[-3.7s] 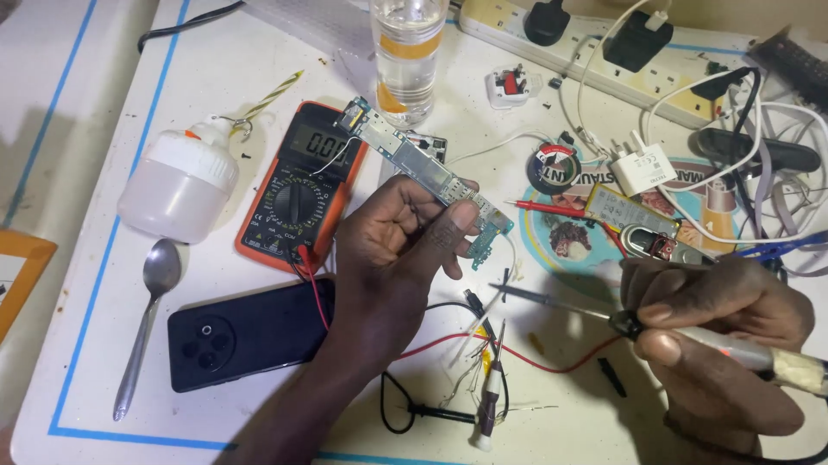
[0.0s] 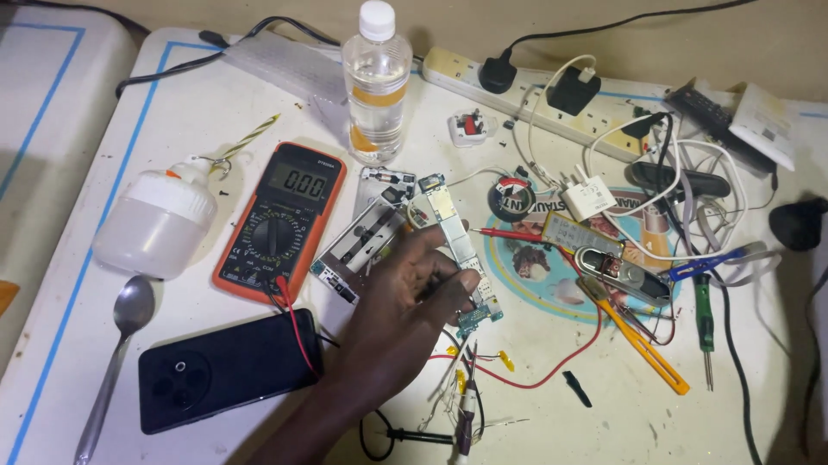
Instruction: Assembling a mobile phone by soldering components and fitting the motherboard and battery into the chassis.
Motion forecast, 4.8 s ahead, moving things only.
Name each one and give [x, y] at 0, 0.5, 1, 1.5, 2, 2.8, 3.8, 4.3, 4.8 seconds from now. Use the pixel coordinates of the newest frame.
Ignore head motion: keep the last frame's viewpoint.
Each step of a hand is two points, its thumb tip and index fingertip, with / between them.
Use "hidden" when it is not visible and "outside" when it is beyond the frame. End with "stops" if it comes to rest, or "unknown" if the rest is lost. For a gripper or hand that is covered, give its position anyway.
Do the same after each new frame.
narrow phone motherboard: [459, 248] [493, 265] [590, 258] [566, 269] [558, 267] [524, 270] [557, 240] [590, 248] [565, 260]
white and silver phone chassis: [362, 252] [362, 252] [371, 232] [377, 241] [358, 221] [426, 239] [427, 240] [454, 271] [490, 294]
left hand: [474, 274]/[454, 232] [492, 295]/[498, 276] [385, 252]/[372, 220] [390, 275]/[362, 207] [380, 245]/[349, 187] [396, 211]/[445, 194] [463, 277]/[439, 201] [471, 276]/[461, 231] [507, 292]/[491, 241]

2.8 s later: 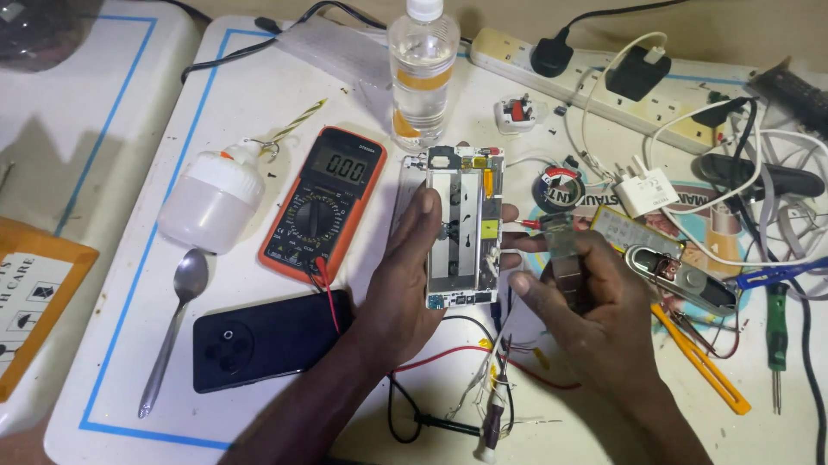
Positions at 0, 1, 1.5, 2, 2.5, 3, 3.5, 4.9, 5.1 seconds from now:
narrow phone motherboard: [565, 265] [604, 235] [642, 245] [612, 257] [606, 251] [576, 257] [616, 239] [555, 238] [545, 274]
white and silver phone chassis: [463, 227] [464, 229] [490, 262] [525, 289] [496, 271] [490, 269] [482, 263] [482, 265] [494, 268]
left hand: [433, 197]/[485, 182] [499, 268]/[478, 189] [508, 268]/[501, 221] [545, 287]/[532, 232] [520, 281]/[493, 222] [516, 272]/[489, 209] [501, 263]/[481, 208] [523, 300]/[499, 222] [530, 304]/[508, 228]
right hand: [517, 278]/[527, 252] [600, 243]/[569, 204] [583, 248]/[595, 269] [546, 266]/[568, 279] [620, 238]/[591, 215] [578, 261]/[581, 225] [613, 242]/[612, 214] [570, 233]/[576, 228] [570, 259]/[557, 244]

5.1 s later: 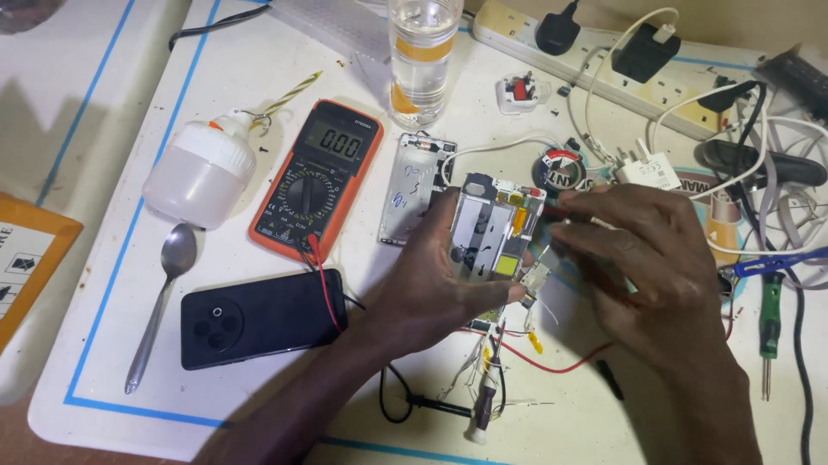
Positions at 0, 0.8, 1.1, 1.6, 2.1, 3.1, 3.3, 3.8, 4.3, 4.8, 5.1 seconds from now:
narrow phone motherboard: [543, 256] [548, 260] [548, 258] [546, 255] [545, 256] [565, 269] [564, 276] [564, 282] [576, 214] [596, 214] [600, 224]
white and silver phone chassis: [492, 248] [485, 243] [481, 241] [472, 242] [472, 242] [469, 245] [474, 245] [456, 237] [443, 226] [455, 237] [475, 253]
left hand: [527, 286]/[507, 208] [509, 271]/[473, 176] [513, 265]/[500, 192] [493, 207]/[501, 178] [484, 206]/[437, 182] [504, 230]/[500, 200] [513, 248]/[505, 200] [502, 232]/[483, 184] [487, 225]/[458, 170] [479, 212]/[467, 181] [482, 226]/[453, 190]
right hand: [570, 242]/[558, 225] [572, 264]/[557, 240] [573, 262]/[555, 241] [564, 264]/[554, 240] [569, 260]/[552, 241] [577, 280]/[560, 256] [575, 285]/[560, 256] [607, 321]/[582, 236] [638, 221]/[638, 161] [619, 217]/[615, 209] [621, 222]/[617, 223]

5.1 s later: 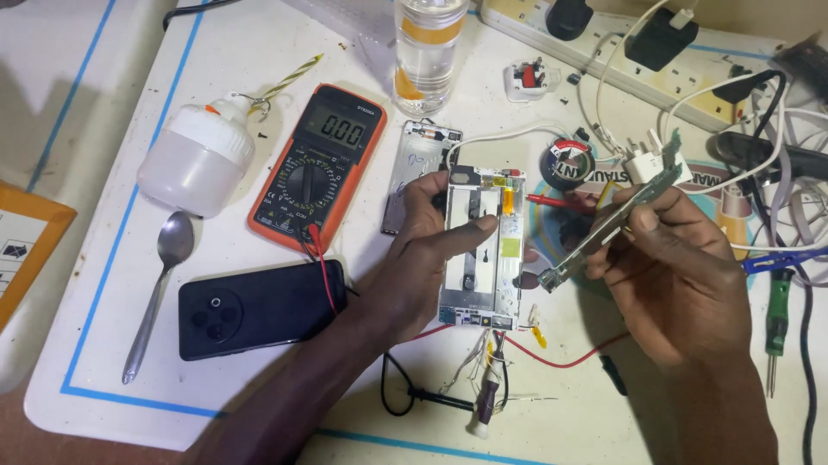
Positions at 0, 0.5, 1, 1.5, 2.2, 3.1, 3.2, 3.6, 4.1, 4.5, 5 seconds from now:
narrow phone motherboard: [613, 220] [543, 264] [533, 260] [534, 262] [525, 261] [533, 260] [527, 259] [405, 152] [420, 170] [493, 229] [507, 240]
white and silver phone chassis: [483, 248] [492, 251] [492, 252] [492, 256] [495, 257] [499, 256] [495, 253] [390, 164] [403, 176] [464, 229] [481, 239]
left hand: [492, 220]/[460, 182] [483, 187]/[492, 148] [487, 189]/[497, 152] [498, 194]/[507, 152] [525, 249]/[504, 158] [533, 262]/[520, 254] [529, 258]/[512, 254] [400, 164]/[389, 152] [415, 173]/[399, 167] [486, 229]/[469, 220] [495, 244]/[478, 230]
right hand: [636, 219]/[631, 220] [561, 260]/[577, 242] [547, 258]/[565, 248] [546, 253]/[551, 237] [536, 258]/[545, 227] [544, 258]/[558, 227] [563, 246]/[567, 215] [664, 204]/[668, 189] [619, 216]/[620, 207] [545, 274]/[553, 240] [514, 299]/[512, 268]

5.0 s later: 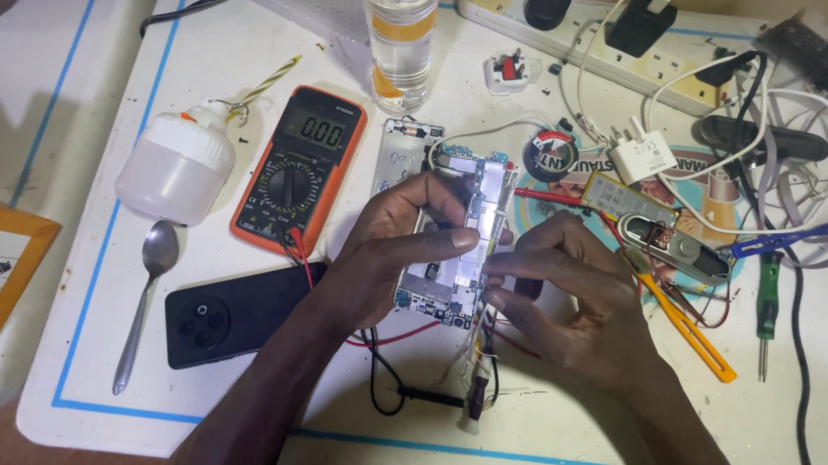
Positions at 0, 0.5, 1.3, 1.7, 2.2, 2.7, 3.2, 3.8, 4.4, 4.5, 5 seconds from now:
narrow phone motherboard: [480, 235] [482, 239] [472, 236] [473, 234] [472, 237] [475, 249] [475, 250] [464, 235] [483, 257] stops
white and silver phone chassis: [454, 235] [455, 238] [444, 232] [445, 233] [442, 232] [449, 249] [454, 247] [438, 228] [401, 208] [398, 205] [391, 197]
left hand: [467, 239]/[451, 226] [475, 242]/[459, 227] [473, 224]/[463, 221] [472, 220]/[462, 218] [466, 222]/[459, 217] [467, 227]/[460, 231] [469, 227]/[457, 231] [461, 228]/[451, 235] [408, 209]/[417, 202] [408, 197]/[412, 190] [411, 176]/[337, 120]
right hand: [489, 294]/[486, 263] [487, 295]/[486, 286] [488, 279]/[487, 269] [487, 276]/[486, 270] [493, 285]/[487, 264] [492, 289]/[485, 293] [525, 269]/[528, 270] [600, 221]/[587, 207] [552, 244]/[540, 232] [554, 244]/[542, 231] [625, 208]/[612, 188]

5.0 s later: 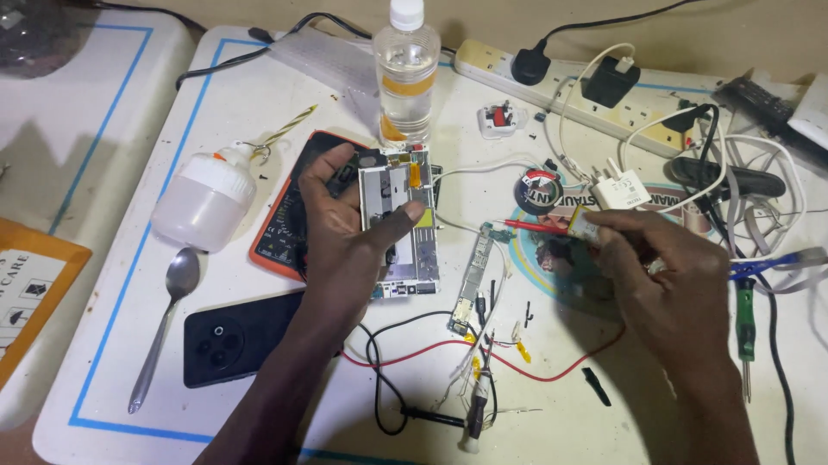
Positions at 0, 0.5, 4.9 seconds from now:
white and silver phone chassis: [399, 223] [445, 259] [557, 281]
left hand: [417, 205]/[353, 158] [460, 227]/[440, 207] [278, 250]/[277, 264]
right hand: [603, 233]/[591, 216] [521, 270]/[531, 252] [612, 300]/[608, 298]

